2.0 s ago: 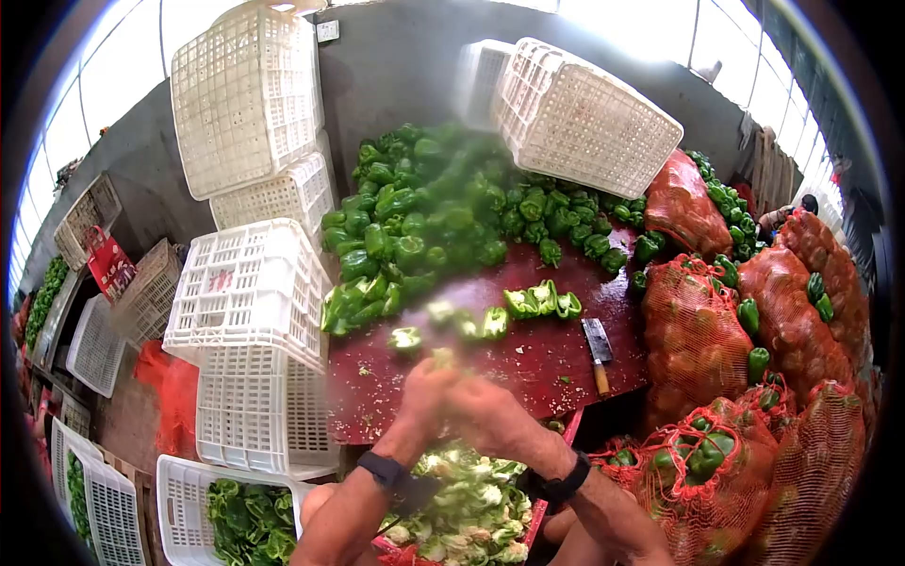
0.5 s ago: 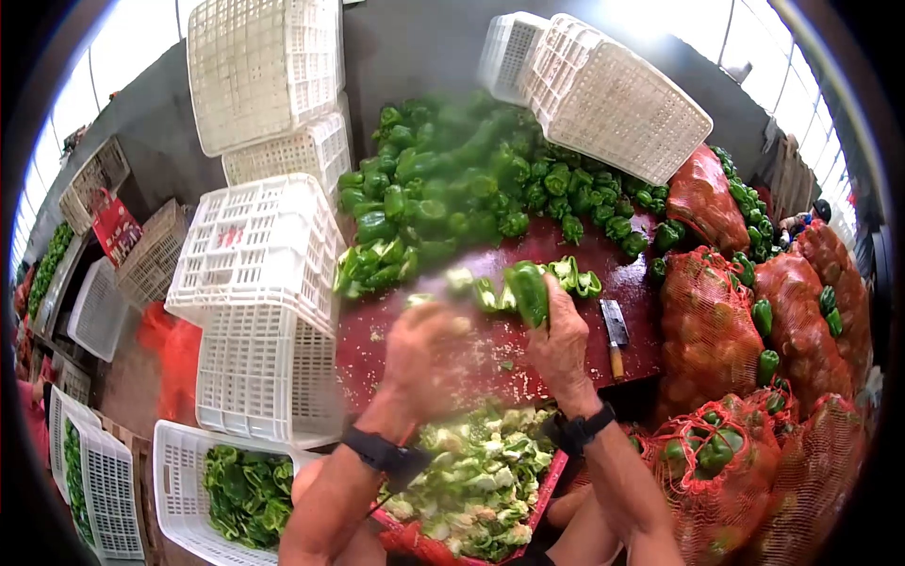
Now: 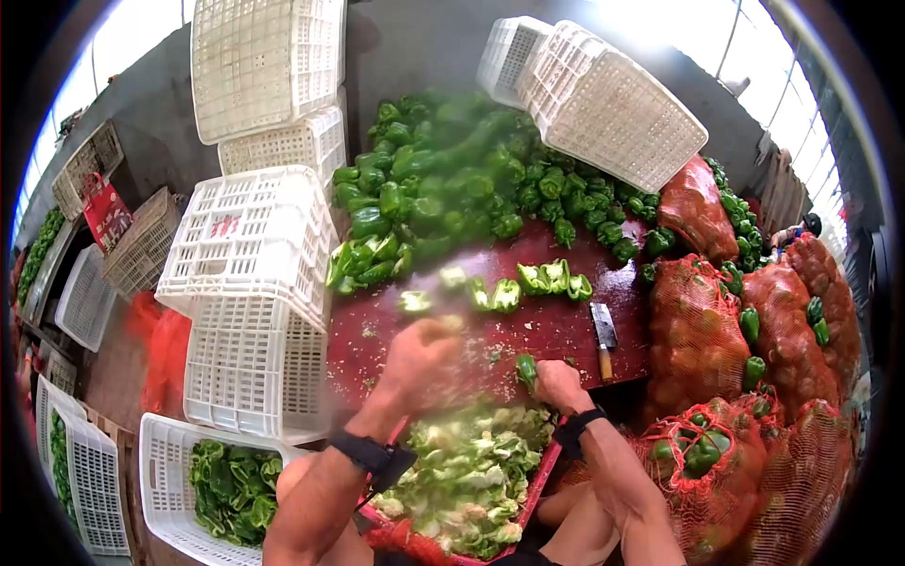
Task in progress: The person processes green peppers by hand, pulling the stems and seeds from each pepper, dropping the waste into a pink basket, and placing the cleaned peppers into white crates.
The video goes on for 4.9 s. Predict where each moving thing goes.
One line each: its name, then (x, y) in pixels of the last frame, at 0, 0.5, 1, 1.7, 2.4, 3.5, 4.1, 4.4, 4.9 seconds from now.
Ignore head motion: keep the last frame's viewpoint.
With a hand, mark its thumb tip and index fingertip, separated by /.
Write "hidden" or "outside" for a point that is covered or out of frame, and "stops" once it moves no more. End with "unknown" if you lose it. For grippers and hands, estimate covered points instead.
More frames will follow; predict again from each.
green pepper half: (526, 372) (478, 356) (457, 361) hidden hidden hidden hidden hidden hidden
green pepper half: (414, 301) (414, 301) (414, 301) (414, 301) hidden (445, 367) (434, 384) (440, 381) (393, 332)
left hand: (458, 340)/(453, 333) (468, 361)/(454, 355) (451, 381)/(446, 331) (408, 413)/(412, 401) (367, 369)/(365, 375) (443, 353)/(442, 349) (442, 341)/(448, 355) (437, 336)/(448, 347) (377, 302)/(393, 304)
right hand: (540, 365)/(540, 365) (482, 369)/(467, 375) (469, 373)/(458, 375) (319, 423)/(304, 390) (414, 298)/(410, 280) (434, 385)/(454, 378) (441, 383)/(450, 376) (437, 371)/(442, 363) (461, 375)/(460, 381)

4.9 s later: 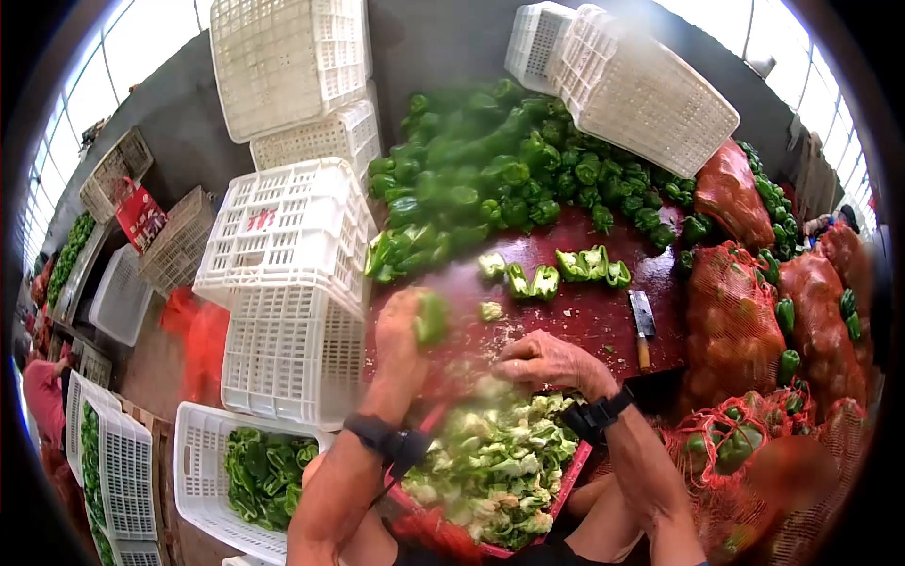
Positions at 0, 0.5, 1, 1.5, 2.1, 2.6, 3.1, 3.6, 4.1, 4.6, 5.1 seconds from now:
green pepper half: (431, 318) (476, 302) (481, 352) hidden hidden hidden hidden hidden hidden hidden hidden
green pepper half: (518, 280) (518, 280) hidden hidden (512, 279) (482, 314) (481, 318) (480, 323) (479, 329) (516, 306) (428, 318)
left hand: (414, 289)/(431, 290) (453, 300)/(466, 289) (445, 303)/(449, 296) (496, 338)/(503, 309) (401, 290)/(402, 288) (426, 299)/(425, 299) (493, 328)/(494, 324) (499, 324)/(501, 325) (475, 309)/(475, 298) (507, 313)/(508, 300) (471, 401)/(465, 405)
right hand: (498, 361)/(497, 368) (471, 326)/(482, 281) (478, 363)/(478, 348) (323, 434)/(314, 423) (516, 272)/(520, 270) (484, 321)/(482, 317) (476, 363)/(479, 329) (492, 354)/(491, 333) (527, 348)/(514, 345) (513, 318)/(515, 300) (426, 326)/(427, 314)

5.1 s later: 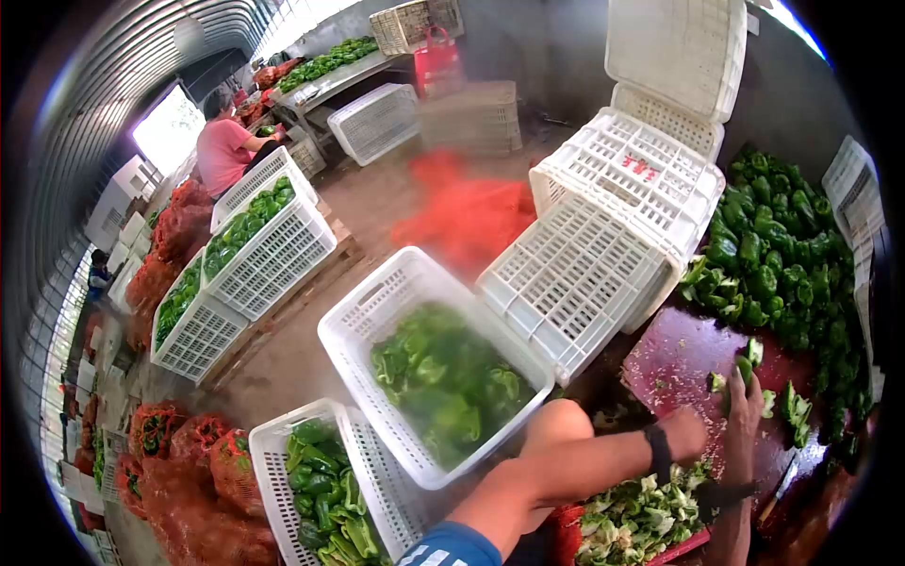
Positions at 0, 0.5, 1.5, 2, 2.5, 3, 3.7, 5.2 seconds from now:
green pepper half: (754, 350) (754, 350) (753, 390) (743, 400) (753, 430) hidden hidden (744, 417)
left hand: (693, 450)/(686, 448) (694, 443)/(695, 440) (731, 407)/(726, 401) (754, 369)/(763, 383) (772, 410)/(769, 420) (770, 438)/(763, 439) (773, 436)/(763, 427) (765, 406)/(766, 412)
right hand: (735, 374)/(733, 363) (769, 380)/(770, 374) (743, 389)/(746, 385) (768, 415)/(771, 393) (761, 442)/(773, 416) (757, 449)/(765, 429) (758, 438)/(759, 428) (781, 454)/(776, 436)

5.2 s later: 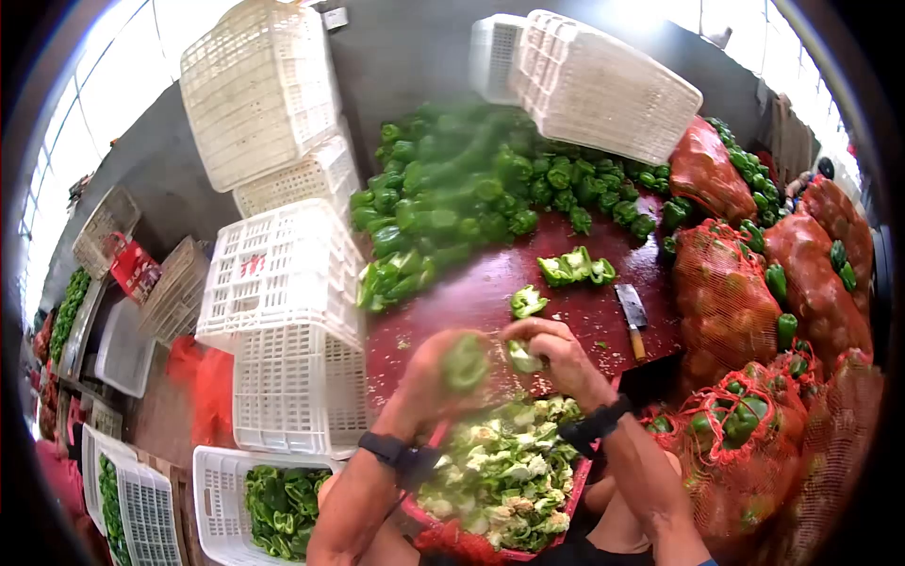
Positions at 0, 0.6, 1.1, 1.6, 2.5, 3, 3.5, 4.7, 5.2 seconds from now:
green pepper half: (464, 364) (455, 385) (430, 382) (405, 379) hidden hidden hidden hidden hidden
green pepper half: (553, 270) (553, 270) (553, 270) (553, 270) (553, 270) (553, 270) (553, 270) (547, 277) (492, 269)
green pepper half: (577, 263) (577, 263) (577, 263) (577, 263) (577, 263) (577, 263) (577, 263) (567, 265) (527, 267)
green pepper half: (602, 270) (602, 270) (602, 270) (602, 270) (602, 270) (602, 270) (602, 270) (553, 241) (551, 240)
green pepper half: hidden hidden hidden hidden hidden hidden (378, 295) (428, 265) (428, 265)
left hand: (464, 343)/(483, 338) (436, 369)/(444, 357) (418, 352)/(419, 344) (382, 347)/(404, 349) (315, 401)/(308, 381) (396, 263)/(384, 259) (456, 283)/(456, 276) (405, 292)/(395, 283) (475, 314)/(476, 299)
right hand: (532, 352)/(508, 347) (466, 366)/(454, 357) (489, 363)/(477, 353) (405, 357)/(397, 341) (600, 233)/(595, 238) (561, 285)/(555, 293) (568, 274)/(562, 281) (585, 262)/(586, 263) (556, 268)/(554, 264)

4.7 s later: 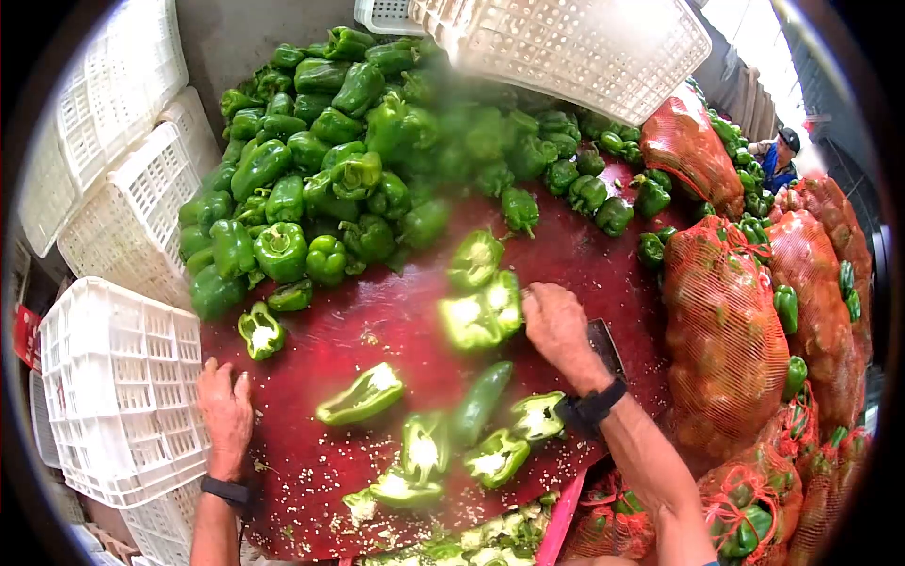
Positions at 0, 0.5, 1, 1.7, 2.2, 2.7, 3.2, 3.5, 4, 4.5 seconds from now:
green pepper half: (468, 321) (370, 331) stops
green pepper half: (502, 301) (428, 338) (408, 371) hidden hidden hidden hidden hidden hidden hidden
green pepper half: (423, 446) (423, 446) (333, 464) outside (368, 565) (383, 545) (394, 561) (391, 562) (386, 563) (381, 564)
left hand: (243, 382)/(228, 367) (344, 437)/(342, 411) (301, 478)/(303, 455) outside outside outside/(376, 545) outside outside outside outside
right hand: (533, 298)/(534, 294) (485, 339)/(481, 329) (421, 375)/(437, 353) outside outside outside outside outside outside outside

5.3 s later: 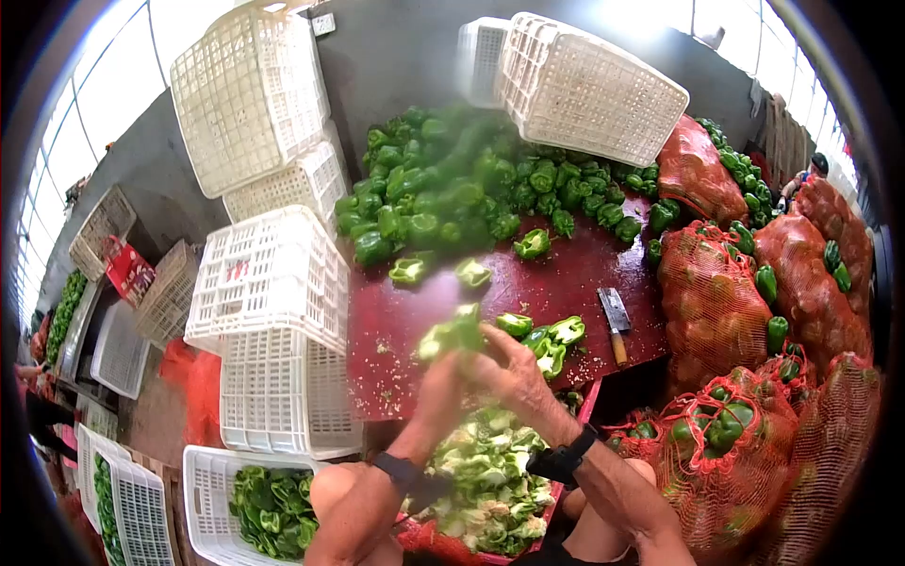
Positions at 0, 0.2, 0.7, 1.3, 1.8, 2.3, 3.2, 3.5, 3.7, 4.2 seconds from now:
green pepper half: (461, 337) (458, 349) (448, 397) (428, 394) hidden hidden hidden hidden hidden hidden
green pepper half: hidden hidden (477, 341) (477, 341) hidden hidden (463, 358) (474, 356) (467, 362) (416, 361)
left hand: (473, 369)/(468, 340) (449, 349)/(451, 338) (434, 376)/(435, 375) (406, 367)/(411, 363) (419, 390)/(434, 369) (388, 362)/(393, 351) (378, 348)/(380, 345) (383, 349)/(386, 345) (388, 352)/(390, 346) (393, 339)/(397, 336)
right hand: (467, 360)/(473, 325) (481, 354)/(480, 317) (459, 389)/(463, 378) (432, 412)/(433, 388) (420, 392)/(420, 380) (419, 352)/(419, 336) (468, 360)/(462, 346) (478, 357)/(481, 343) (472, 366)/(480, 352) (414, 365)/(414, 361)

